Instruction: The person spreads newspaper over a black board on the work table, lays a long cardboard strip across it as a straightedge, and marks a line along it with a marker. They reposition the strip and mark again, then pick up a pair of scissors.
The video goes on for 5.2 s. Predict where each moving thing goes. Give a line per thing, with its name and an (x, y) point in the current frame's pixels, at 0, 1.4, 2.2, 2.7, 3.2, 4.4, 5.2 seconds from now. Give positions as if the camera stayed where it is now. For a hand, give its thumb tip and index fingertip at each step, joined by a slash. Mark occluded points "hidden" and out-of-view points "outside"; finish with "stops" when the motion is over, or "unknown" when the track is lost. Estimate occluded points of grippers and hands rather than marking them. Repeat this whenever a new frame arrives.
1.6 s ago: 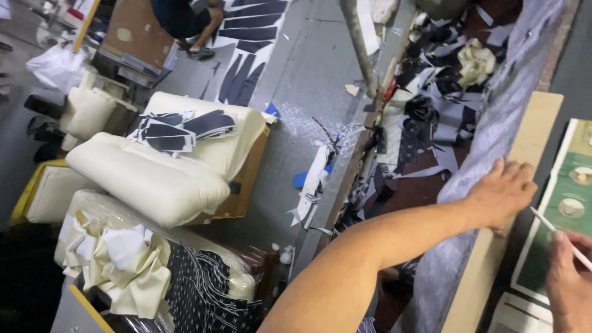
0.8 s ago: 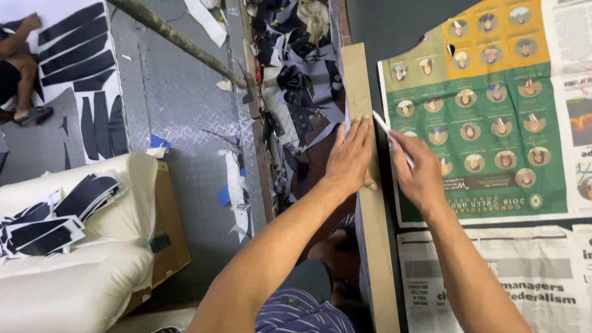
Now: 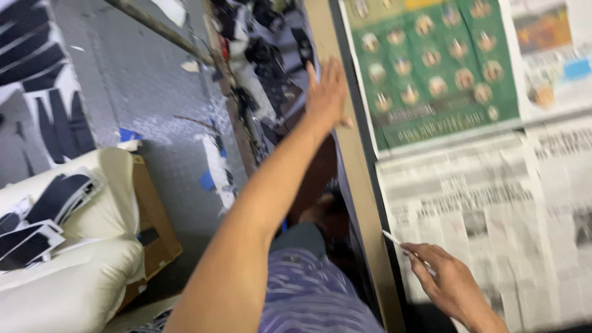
long cardboard strip: (352, 157) (365, 209) hidden hidden hidden (478, 152) (478, 152)
white marking pencil: (407, 252) outside hidden hidden hidden outside outside
black-and-white newspaper pattern piece: (518, 227) (518, 227) (518, 227) (518, 227) (518, 227) (518, 227) (504, 226)
green and yellow newspaper pattern piece: (481, 51) (481, 51) (481, 51) (481, 51) (481, 51) (481, 51) (439, 64)
left hand: (347, 127)/(336, 61) (371, 279)/(385, 270) (248, 291)/(242, 283) (275, 284)/(271, 277) (280, 266)/(282, 262) (288, 211)/(290, 200) (374, 155)/(382, 118)
right hand: (412, 258)/(405, 240) outside unknown

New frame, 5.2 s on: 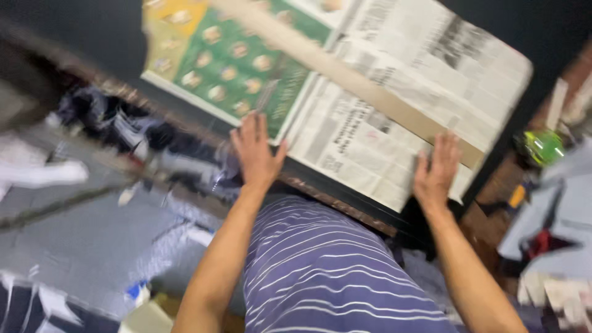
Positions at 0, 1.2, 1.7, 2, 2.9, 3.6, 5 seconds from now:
black-and-white newspaper pattern piece: (412, 102) (423, 105) (425, 122) (426, 120) (428, 125) (425, 124) (415, 123)
green and yellow newspaper pattern piece: (259, 42) (270, 64) stops
left hand: (285, 142)/(261, 114) (367, 186)/(366, 151) (368, 195)/(364, 156) (369, 197)/(366, 156) (376, 205)/(367, 158) stops
right hand: (420, 156)/(438, 135) (449, 177)/(458, 186) (448, 184)/(457, 191) (448, 184)/(456, 190) (453, 200)/(481, 182) (444, 204)/(480, 164) (484, 173)/(507, 150)

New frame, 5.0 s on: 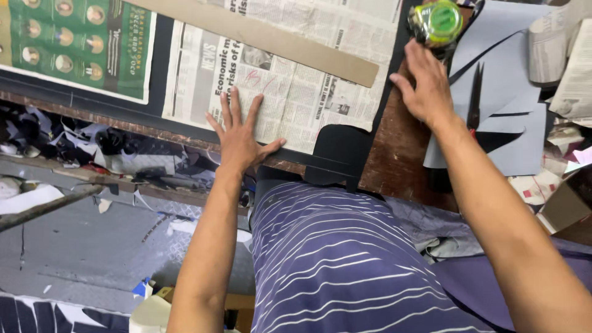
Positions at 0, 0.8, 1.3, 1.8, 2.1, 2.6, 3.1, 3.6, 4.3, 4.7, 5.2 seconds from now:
black-and-white newspaper pattern piece: (287, 37) (287, 39) (299, 36) (297, 34) (298, 26) stops
green and yellow newspaper pattern piece: (83, 19) (83, 19) (83, 19) (83, 19) (83, 19) (83, 19) (83, 19) (64, 3) (74, 12) (83, 19) (95, 12)
left hand: (285, 146)/(259, 97) (284, 144)/(259, 97) (268, 120)/(241, 88) (252, 109)/(222, 86) (205, 110)/(172, 90) (188, 112)/(148, 85) (191, 114)/(129, 80) (191, 114)/(139, 87) (193, 114)/(153, 97) stops
right hand: (391, 78)/(411, 44) (359, 124)/(387, 75) (362, 75)/(370, 55) (314, 81)/(313, 56) (322, 74)/(322, 47) (312, 18)/outside outside outside outside outside outside

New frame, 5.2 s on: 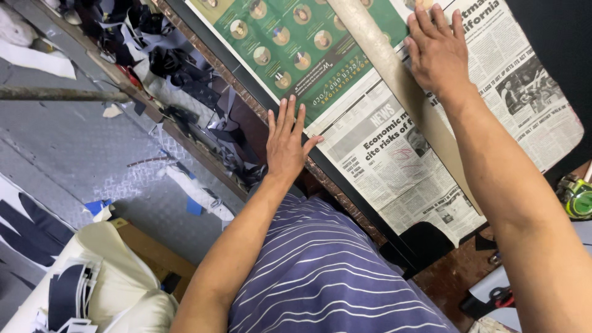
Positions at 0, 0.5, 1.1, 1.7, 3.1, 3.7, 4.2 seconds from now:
black-and-white newspaper pattern piece: (444, 120) (444, 120) (444, 120) (444, 120) (444, 120) (444, 120) (449, 133)
adjustable wrench with blue and yellow handle: (496, 258) (496, 258) (496, 258) (496, 258) (483, 213) (332, 134) (335, 138)
left hand: (322, 140)/(302, 105) (322, 141)/(303, 106) (321, 139)/(301, 102) (318, 141)/(300, 116) (320, 134)/(301, 124) (319, 135)/(300, 126) (306, 131)/(297, 127)
right hand: (408, 41)/(413, 19) (409, 43)/(415, 20) (348, 86)/(353, 53) (377, 164)/(385, 142) (474, 222)/(477, 211) (341, 153)/(343, 135) (394, 212)/(417, 192)

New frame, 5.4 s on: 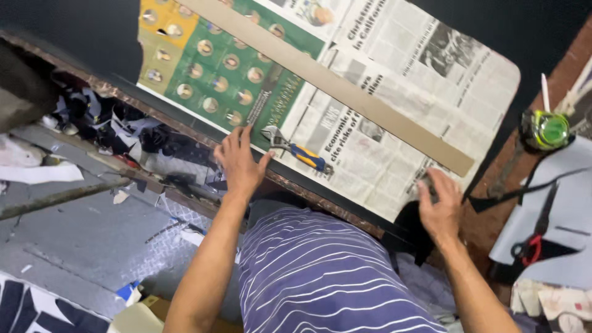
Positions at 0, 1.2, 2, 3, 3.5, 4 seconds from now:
black-and-white newspaper pattern piece: (398, 106) (398, 106) (405, 109) (391, 119) (395, 116) (405, 111)
green and yellow newspaper pattern piece: (245, 32) (246, 30) (230, 38) stops
dark steel open-end wrench: (507, 169) (507, 169) (507, 169) (507, 169) (507, 169) (508, 156)
left hand: (273, 154)/(250, 129) (282, 161)/(231, 116) (348, 174)/(356, 148) (386, 198)/(405, 179) (426, 200)/(407, 169) (426, 199)/(411, 162)
right hand: (418, 183)/(427, 168) outside (532, 163)/(535, 158) (433, 210)/(438, 216) (457, 199)/(463, 202) (492, 167)/(506, 165)

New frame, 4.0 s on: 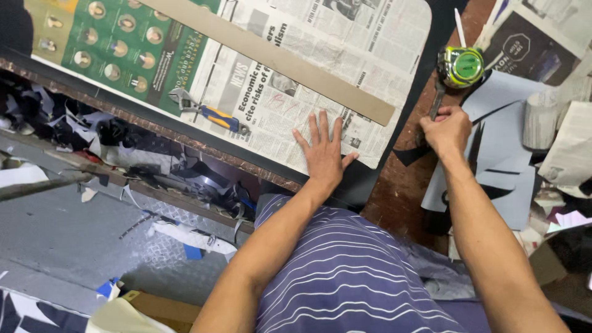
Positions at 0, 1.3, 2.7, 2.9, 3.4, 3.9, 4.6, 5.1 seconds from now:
long cardboard strip: (231, 35) (218, 32) (228, 46) (225, 46) (224, 38) (231, 17) (240, 28) (240, 28)
black-and-white newspaper pattern piece: (314, 65) (314, 65) (314, 65) (314, 65) (314, 65) (314, 65) (314, 65) (313, 33)
dark steel open-end wrench: (436, 104) (343, 132) stops
left hand: (357, 155)/(338, 118) (307, 131)/(312, 107) (219, 11)/outside (219, 14)/outside (216, 30)/outside (219, 2)/outside outside outside
right hand: (426, 119)/(439, 115) (350, 118)/(355, 97) (359, 98)/(370, 70) (361, 95)/(370, 68) (364, 81)/(376, 55) (370, 70)/(380, 46) (302, 3)/outside outside

